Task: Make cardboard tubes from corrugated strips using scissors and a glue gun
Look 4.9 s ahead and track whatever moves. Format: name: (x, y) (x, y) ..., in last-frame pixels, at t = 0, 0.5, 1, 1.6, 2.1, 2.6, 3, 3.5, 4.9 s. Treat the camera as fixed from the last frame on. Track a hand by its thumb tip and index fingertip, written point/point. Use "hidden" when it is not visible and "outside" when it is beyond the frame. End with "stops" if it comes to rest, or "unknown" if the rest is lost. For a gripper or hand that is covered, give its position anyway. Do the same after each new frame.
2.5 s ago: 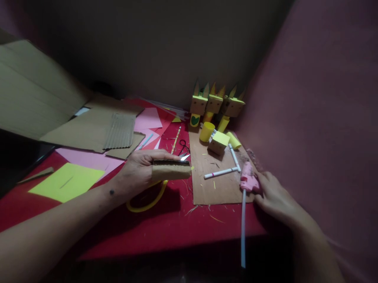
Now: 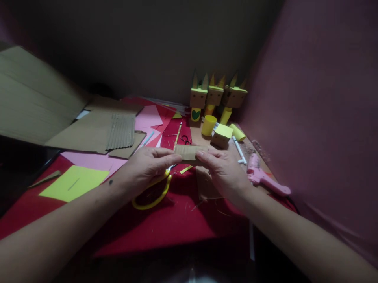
brown cardboard tube: (190, 154) (185, 155) (185, 155) (185, 155) (182, 153) (185, 154) (187, 156) (186, 156) (182, 158)
left hand: (184, 157)/(182, 165) (183, 159)/(182, 166) (185, 161)/(185, 168) (185, 159)/(179, 168) (181, 158)/(175, 165) (179, 157)/(171, 166) (181, 160)/(173, 167) (180, 158)/(173, 167) (181, 164)/(177, 168)
right hand: (194, 153)/(191, 154) (188, 156)/(191, 161) (185, 163)/(183, 157) (186, 163)/(185, 160) (188, 159)/(186, 157) (191, 159)/(189, 159) (188, 164)/(185, 159) (190, 162)/(188, 161) (185, 165)/(185, 164)

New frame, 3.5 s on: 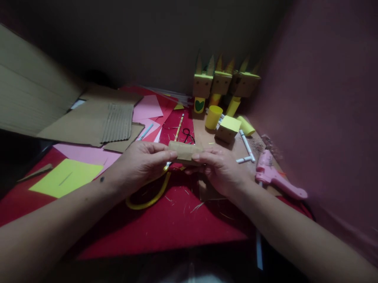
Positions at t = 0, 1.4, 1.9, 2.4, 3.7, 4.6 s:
brown cardboard tube: (185, 152) (181, 155) (179, 153) (181, 151) (182, 144) (182, 161)
left hand: (179, 154)/(171, 164) (180, 161)/(176, 165) (176, 155)/(173, 163) (175, 146)/(163, 164) (171, 154)/(171, 162) (185, 176)/(191, 151)
right hand: (191, 159)/(188, 158) (185, 163)/(184, 161) (194, 156)/(188, 154) (190, 159)/(196, 159) (198, 154)/(201, 140) (177, 179)/(170, 157)

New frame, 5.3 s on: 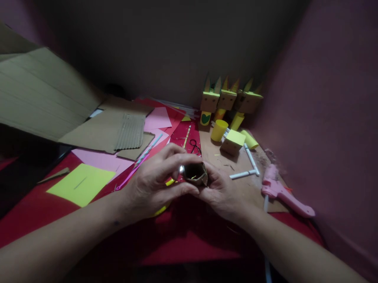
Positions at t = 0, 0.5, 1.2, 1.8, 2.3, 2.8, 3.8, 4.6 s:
brown cardboard tube: (195, 174) (192, 174) (193, 176) (193, 172) (189, 154) (193, 158) (195, 157) (190, 160)
left hand: (195, 187)/(201, 161) (195, 186)/(198, 159) (195, 174)/(193, 180) (190, 159)/(189, 177) (181, 148)/(183, 160) (189, 155)/(185, 168) (190, 161)/(195, 157) (188, 167)/(193, 166)
right hand: (184, 191)/(182, 174) (183, 195)/(181, 176) (197, 165)/(182, 164) (198, 162)/(188, 156) (203, 160)/(207, 175) (198, 165)/(206, 177) (202, 166)/(207, 179) (199, 173)/(190, 165)

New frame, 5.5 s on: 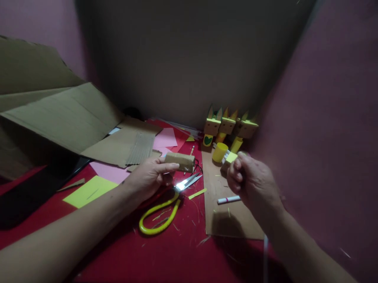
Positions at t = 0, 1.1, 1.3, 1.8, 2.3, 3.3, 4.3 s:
brown cardboard tube: (180, 163) (191, 187) (197, 187) (196, 192) (199, 203) (197, 207) (193, 196)
left hand: (181, 167)/(182, 165) (193, 180)/(191, 187) (183, 163)/(183, 173) (184, 184)/(197, 184) (188, 196)/(196, 199) (191, 198)/(194, 201) (181, 191)/(194, 187)
right hand: (237, 152)/(237, 170) (203, 194)/(187, 187) (213, 183)/(198, 178) (207, 190)/(200, 183) (203, 197)/(201, 199) (207, 202)/(195, 202) (221, 180)/(216, 157)

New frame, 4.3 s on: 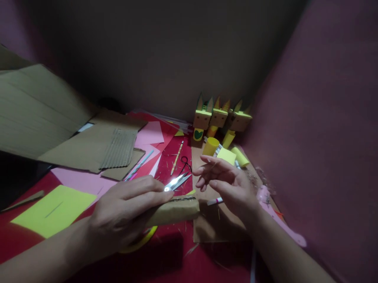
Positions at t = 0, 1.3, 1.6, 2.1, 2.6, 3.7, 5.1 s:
brown cardboard tube: (174, 211) (175, 207) (179, 217) (175, 225) (173, 227) (176, 225) (186, 226)
left hand: (159, 205)/(175, 200) (158, 200)/(175, 196) (166, 209)/(181, 204) (170, 220)/(184, 208) (168, 223)/(181, 212) (169, 218)/(180, 215) (171, 211)/(177, 210)
right hand: (209, 185)/(203, 159) (198, 199)/(183, 182) (197, 203)/(179, 200) (195, 210)/(178, 205) (190, 210)/(178, 207) (185, 219)/(179, 198) (193, 217)/(181, 216)

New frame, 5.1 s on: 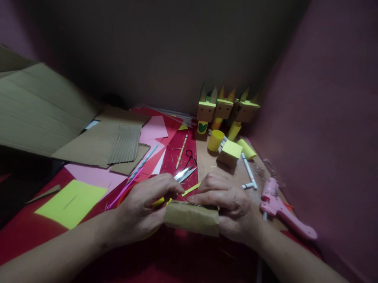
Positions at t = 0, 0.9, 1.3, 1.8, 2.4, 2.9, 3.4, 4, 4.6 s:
brown cardboard tube: (192, 219) (191, 190) (195, 200) (194, 195) (193, 196) (189, 198) (190, 206) (189, 202) (186, 211)
left hand: (177, 203)/(182, 202) (182, 188)/(187, 203) (188, 201)/(184, 209) (183, 203)/(182, 204) (180, 209)/(187, 199) (173, 194)/(182, 192) (178, 196)/(183, 198) (173, 193)/(177, 200) (173, 200)/(173, 207)
right hand: (199, 210)/(186, 208) (195, 196)/(203, 196) (195, 197)/(199, 202) (198, 201)/(200, 206) (197, 201)/(195, 205) (192, 205)/(181, 200) (194, 201)/(181, 195) (196, 201)/(181, 184) (182, 223)/(188, 202)

